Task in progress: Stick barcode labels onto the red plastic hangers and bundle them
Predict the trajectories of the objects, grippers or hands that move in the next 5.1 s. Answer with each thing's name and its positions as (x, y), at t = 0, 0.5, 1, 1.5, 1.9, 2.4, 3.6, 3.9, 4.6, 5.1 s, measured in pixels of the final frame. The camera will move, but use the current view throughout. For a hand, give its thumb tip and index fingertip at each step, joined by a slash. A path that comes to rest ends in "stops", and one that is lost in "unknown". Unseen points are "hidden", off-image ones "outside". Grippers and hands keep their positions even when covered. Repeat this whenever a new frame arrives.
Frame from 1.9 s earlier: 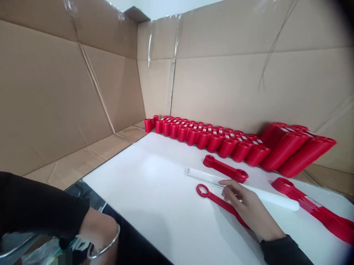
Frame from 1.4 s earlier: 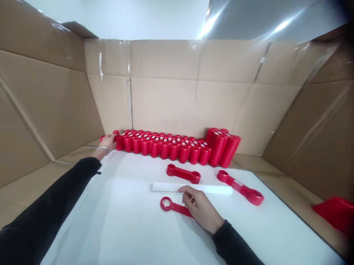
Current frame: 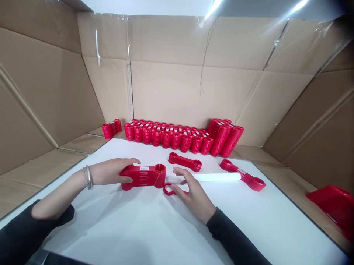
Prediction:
rubber-banded bundle of red plastic hangers: (143, 177) (148, 175) (148, 174) (152, 168) (152, 170) (147, 164) (150, 168) stops
left hand: (133, 177)/(143, 168) (141, 169)/(147, 168) (141, 168)/(140, 166) (142, 161)/(138, 150) (139, 160)/(138, 151) (130, 156)/(129, 148) (133, 159)/(131, 151) (132, 158)/(130, 150) (134, 160)/(131, 151) (135, 162)/(131, 151)
right hand: (173, 185)/(172, 169) (158, 173)/(157, 164) (157, 175)/(158, 162) (165, 165)/(170, 154) (169, 166)/(175, 153) (167, 173)/(171, 178) (151, 176)/(150, 179) (148, 179)/(147, 181) (150, 178)/(148, 182) (151, 179)/(149, 184)

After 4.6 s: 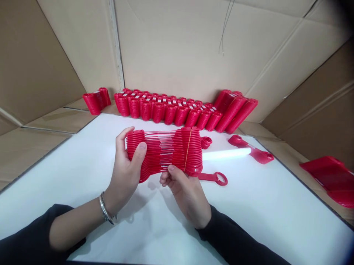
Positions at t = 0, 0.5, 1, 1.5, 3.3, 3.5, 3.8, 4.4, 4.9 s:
rubber-banded bundle of red plastic hangers: (164, 152) (165, 153) (164, 151) (164, 152) (167, 155) (167, 156) (163, 153) (174, 182) (181, 188)
right hand: (169, 163)/(166, 168) (169, 165)/(167, 170) (168, 162)/(168, 161) (174, 159)/(171, 159) (165, 171)/(162, 170) (165, 175)/(162, 168) (168, 165)/(161, 165) (173, 162)/(156, 179) (182, 193)/(143, 211)

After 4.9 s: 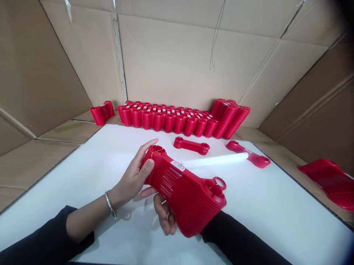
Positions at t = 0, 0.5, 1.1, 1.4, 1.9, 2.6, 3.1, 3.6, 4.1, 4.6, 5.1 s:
rubber-banded bundle of red plastic hangers: (180, 188) (167, 160) (167, 161) (169, 168) (171, 178) (173, 179) (170, 171) (168, 166) (170, 167) (170, 169) (177, 185)
left hand: (155, 155)/(159, 142) (147, 146)/(146, 137) (150, 148)/(151, 142) (156, 151)/(157, 147) (162, 159)/(164, 153) (162, 160)/(160, 152) (156, 156)/(153, 146) (152, 152)/(147, 142) (154, 156)/(149, 145) (155, 160)/(151, 147) (165, 171)/(163, 158)
right hand: (180, 191)/(148, 210) (187, 155)/(183, 144) (186, 156)/(184, 144) (184, 159)/(181, 149) (184, 163)/(175, 161) (184, 163)/(174, 160) (189, 163)/(180, 162) (188, 170)/(177, 163) (184, 171)/(176, 159) (188, 167)/(179, 160) (186, 177)/(179, 174)

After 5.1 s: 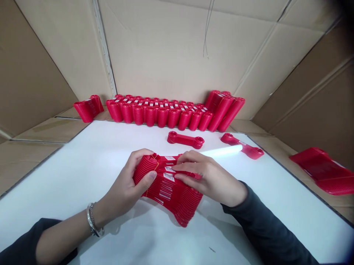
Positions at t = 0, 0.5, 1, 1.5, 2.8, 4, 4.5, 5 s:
rubber-banded bundle of red plastic hangers: (168, 185) (169, 187) (164, 176) (166, 181) (164, 173) (165, 182) (165, 179) (165, 178)
left hand: (154, 170)/(152, 156) (156, 170)/(153, 157) (149, 159)/(145, 149) (151, 165)/(148, 153) (147, 156)/(143, 147) (152, 166)/(148, 154) (151, 163)/(147, 153) (149, 161)/(146, 150)
right hand: (177, 175)/(170, 172) (175, 170)/(178, 176) (175, 178)/(173, 175) (176, 177)/(172, 175) (178, 176)/(171, 169) (169, 173)/(172, 179) (171, 174)/(173, 178) (171, 173)/(173, 173)

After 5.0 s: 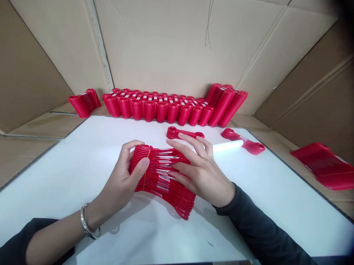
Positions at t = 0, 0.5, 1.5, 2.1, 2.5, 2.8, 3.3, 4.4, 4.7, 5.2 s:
rubber-banded bundle of red plastic hangers: (164, 174) (164, 173) (162, 172) (161, 174) (162, 178) (161, 178) (161, 179) (159, 169) (159, 172) (161, 176)
left hand: (148, 157)/(144, 146) (147, 154)/(142, 144) (147, 156)/(143, 146) (147, 156)/(144, 146) (149, 157)/(145, 147) (148, 157)/(145, 148) (149, 159)/(146, 148) (142, 150)/(139, 142) (143, 152)/(140, 143) (146, 155)/(143, 145)
right hand: (171, 169)/(173, 169) (174, 169)/(170, 166) (173, 177)/(167, 174) (168, 177)/(168, 178) (169, 176)/(169, 181) (163, 174)/(165, 178) (163, 172)/(163, 178) (170, 180)/(169, 174) (167, 182)/(166, 180) (161, 177)/(164, 182)

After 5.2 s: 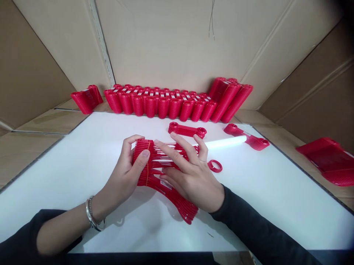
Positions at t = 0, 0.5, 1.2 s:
rubber-banded bundle of red plastic hangers: (163, 171) (162, 161) (163, 164)
left hand: (149, 150)/(145, 141) (144, 144)/(140, 137) (147, 149)/(143, 139)
right hand: (164, 171)/(167, 176) (172, 182)/(171, 175) (172, 179)/(169, 179)

